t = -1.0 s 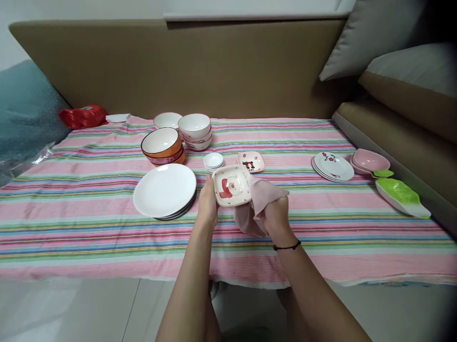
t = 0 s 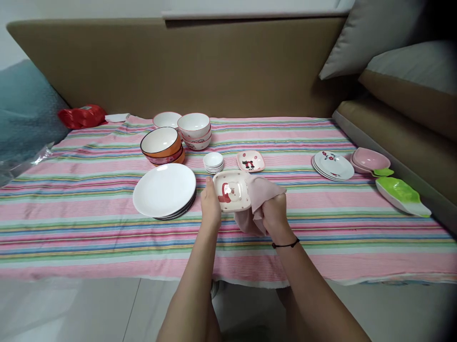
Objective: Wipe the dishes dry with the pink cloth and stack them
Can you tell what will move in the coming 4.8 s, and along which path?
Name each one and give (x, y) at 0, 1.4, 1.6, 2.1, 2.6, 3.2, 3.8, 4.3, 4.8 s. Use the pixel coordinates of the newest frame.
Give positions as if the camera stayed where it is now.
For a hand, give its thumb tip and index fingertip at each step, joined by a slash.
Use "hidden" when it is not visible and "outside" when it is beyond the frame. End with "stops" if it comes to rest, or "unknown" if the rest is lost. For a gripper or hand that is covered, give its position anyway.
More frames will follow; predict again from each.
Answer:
square cream dish with bear in red scarf: (232, 191) (237, 192) (241, 200) (241, 210) (236, 202) (238, 213) (235, 196) (231, 188) (234, 193)
pink cloth: (258, 199) (263, 200) (264, 196) (257, 196) (260, 198) (250, 194) (260, 199) stops
left hand: (210, 175)/(222, 184) (218, 175)/(230, 181) (228, 177)/(237, 190) (235, 183)/(230, 204) (221, 178)/(222, 200) (237, 185)/(231, 205) (218, 177)/(227, 190) (207, 177)/(219, 179) (213, 176)/(223, 187)
right hand: (256, 189)/(265, 198) (263, 186)/(266, 190) (262, 189)/(264, 191) (254, 195)/(251, 196) (261, 196)/(256, 196) (248, 196)/(247, 199) (258, 194)/(260, 196) (253, 191)/(254, 193) (255, 192)/(255, 191)

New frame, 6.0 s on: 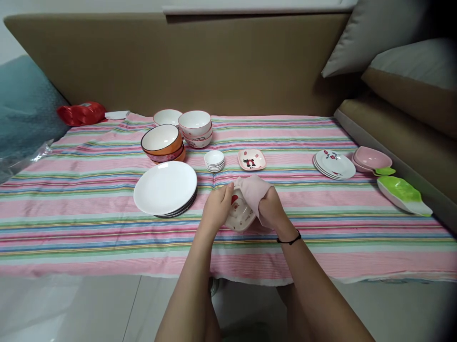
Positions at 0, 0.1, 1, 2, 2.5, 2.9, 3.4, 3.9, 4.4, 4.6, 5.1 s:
square cream dish with bear in red scarf: (239, 206) (239, 206) (234, 187) (245, 208) (241, 201) (237, 197) (239, 201) (236, 197) (232, 188) (237, 198) (240, 217)
left hand: (234, 183)/(232, 202) (233, 182)/(231, 202) (213, 174)/(223, 180) (241, 185)/(238, 203) (232, 181)/(228, 199) (225, 178)/(226, 196) (230, 181)/(227, 199) (223, 178)/(224, 196) (211, 175)/(223, 181) (222, 176)/(226, 194) (238, 188)/(238, 205)
right hand: (243, 193)/(241, 186) (244, 191)/(243, 185) (257, 195)/(255, 192) (256, 194)/(253, 193) (261, 193)/(262, 194) (261, 193)/(262, 191) (258, 192)/(253, 190) (257, 192)/(258, 193) (253, 192)/(257, 194) (257, 188)/(262, 193) (246, 197)/(251, 202)

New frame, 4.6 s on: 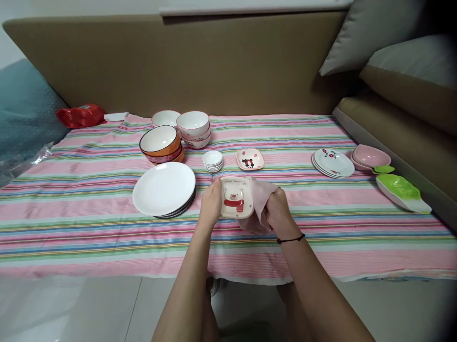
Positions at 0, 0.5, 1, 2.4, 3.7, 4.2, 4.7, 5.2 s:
square cream dish with bear in red scarf: (235, 198) (237, 217) (238, 201) (244, 199) (240, 214) (236, 197) (230, 188) (240, 206)
pink cloth: (259, 200) (252, 197) (260, 198) (263, 198) (246, 192) (257, 199) (254, 202) (259, 192)
left hand: (220, 177)/(224, 194) (235, 188)/(236, 205) (223, 178)/(225, 196) (233, 184)/(237, 188) (238, 185)/(235, 206) unknown
right hand: (255, 188)/(260, 193) (244, 197)/(249, 202) (253, 187)/(258, 191) (259, 187)/(256, 186) (245, 197)/(246, 202) (254, 189)/(255, 192) stops

